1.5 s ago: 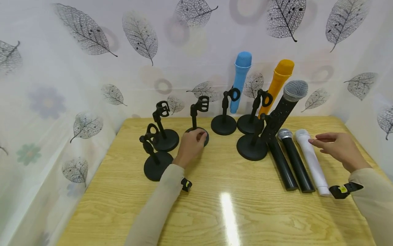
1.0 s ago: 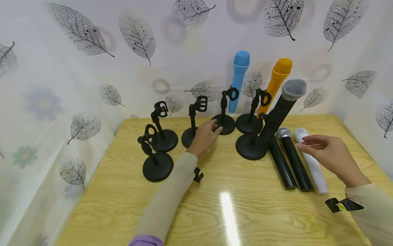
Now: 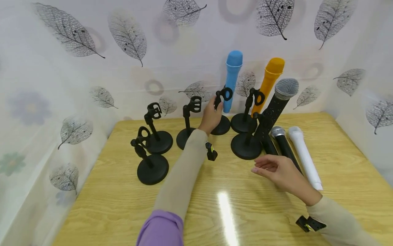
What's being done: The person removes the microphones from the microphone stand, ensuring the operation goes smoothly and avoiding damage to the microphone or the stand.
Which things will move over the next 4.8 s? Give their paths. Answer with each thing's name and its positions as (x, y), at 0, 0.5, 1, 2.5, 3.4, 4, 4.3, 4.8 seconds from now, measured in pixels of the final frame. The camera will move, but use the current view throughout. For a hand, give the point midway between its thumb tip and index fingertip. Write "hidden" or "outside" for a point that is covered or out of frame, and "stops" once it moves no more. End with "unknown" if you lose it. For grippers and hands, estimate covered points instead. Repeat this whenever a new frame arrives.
blue microphone: (232, 80) (231, 81) (230, 85) (234, 102) (235, 117) (237, 124) (236, 125) (235, 127)
black microphone stand with ring clip: (218, 109) (218, 111) (217, 116) (217, 135) (216, 150) (217, 158) (217, 159) (215, 162)
left hand: (219, 98) (218, 98) (219, 104) (220, 125) (219, 142) (220, 149) stops
right hand: (254, 167) (251, 169) (250, 168) (247, 162) (238, 134) (229, 134) (230, 134) (228, 138)

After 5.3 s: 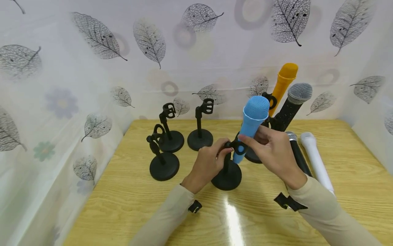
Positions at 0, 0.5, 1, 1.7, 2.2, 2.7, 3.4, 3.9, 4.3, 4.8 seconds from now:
blue microphone: (250, 126) (251, 124) (255, 118) (267, 108) (280, 100) (297, 96) (309, 104) (321, 107) (331, 109) (341, 116)
black microphone stand with ring clip: (227, 161) (226, 161) (227, 161) (227, 162) (226, 162) (223, 159) (208, 154) (201, 153) (199, 151) (197, 150)
left hand: (231, 147) (231, 148) (231, 148) (231, 147) (231, 147) (227, 144) (210, 140) (201, 138) (198, 136) (196, 135)
right hand: (242, 136) (243, 133) (246, 128) (257, 118) (268, 110) (282, 108) (296, 113) (309, 114) (323, 113) (336, 118)

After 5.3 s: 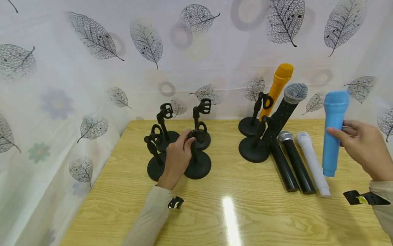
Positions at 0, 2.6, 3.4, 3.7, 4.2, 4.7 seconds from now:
blue microphone: (333, 133) hidden (325, 161) stops
speckled black microphone with silver head: (282, 113) (282, 113) (282, 113) (280, 115) (276, 121) (270, 126)
black microphone stand with ring clip: (257, 138) (259, 136) (259, 137) (258, 138) (253, 143) (248, 149)
left hand: (194, 135) (265, 120) (268, 122) (266, 124) (262, 130) (256, 136)

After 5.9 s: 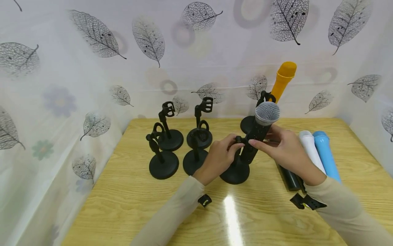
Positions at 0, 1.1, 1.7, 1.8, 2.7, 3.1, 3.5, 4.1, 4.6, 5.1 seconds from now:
speckled black microphone with silver head: (258, 133) (255, 137) (259, 133) (260, 132) (264, 128) (267, 126) (268, 126) (271, 124) (274, 122) (277, 120)
right hand: (254, 135) (251, 142) (255, 135) (255, 134) (259, 131) (262, 130) (263, 129) (265, 127) (267, 126) (269, 125)

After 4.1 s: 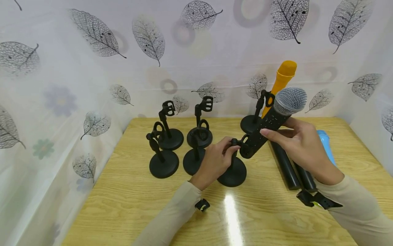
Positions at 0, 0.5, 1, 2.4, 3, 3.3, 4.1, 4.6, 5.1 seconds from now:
speckled black microphone with silver head: (271, 123) (274, 121) (277, 119) (283, 116) (289, 113) (290, 112) (291, 110) stops
right hand: (265, 126) (267, 125) (269, 124) (274, 123) (279, 121) (280, 119) (281, 117) stops

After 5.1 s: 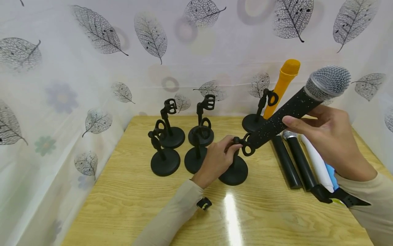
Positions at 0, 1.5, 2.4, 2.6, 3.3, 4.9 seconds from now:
speckled black microphone with silver head: (298, 108) (344, 98) (353, 109) (355, 115) (356, 136) hidden
black microphone stand with ring clip: (235, 158) (234, 155) (236, 141) (236, 138) (237, 130) (233, 120)
left hand: (240, 146) (239, 151) (241, 139) (241, 136) (241, 127) (236, 117)
right hand: (286, 116) (342, 97) (357, 104) (360, 107) (366, 123) unknown

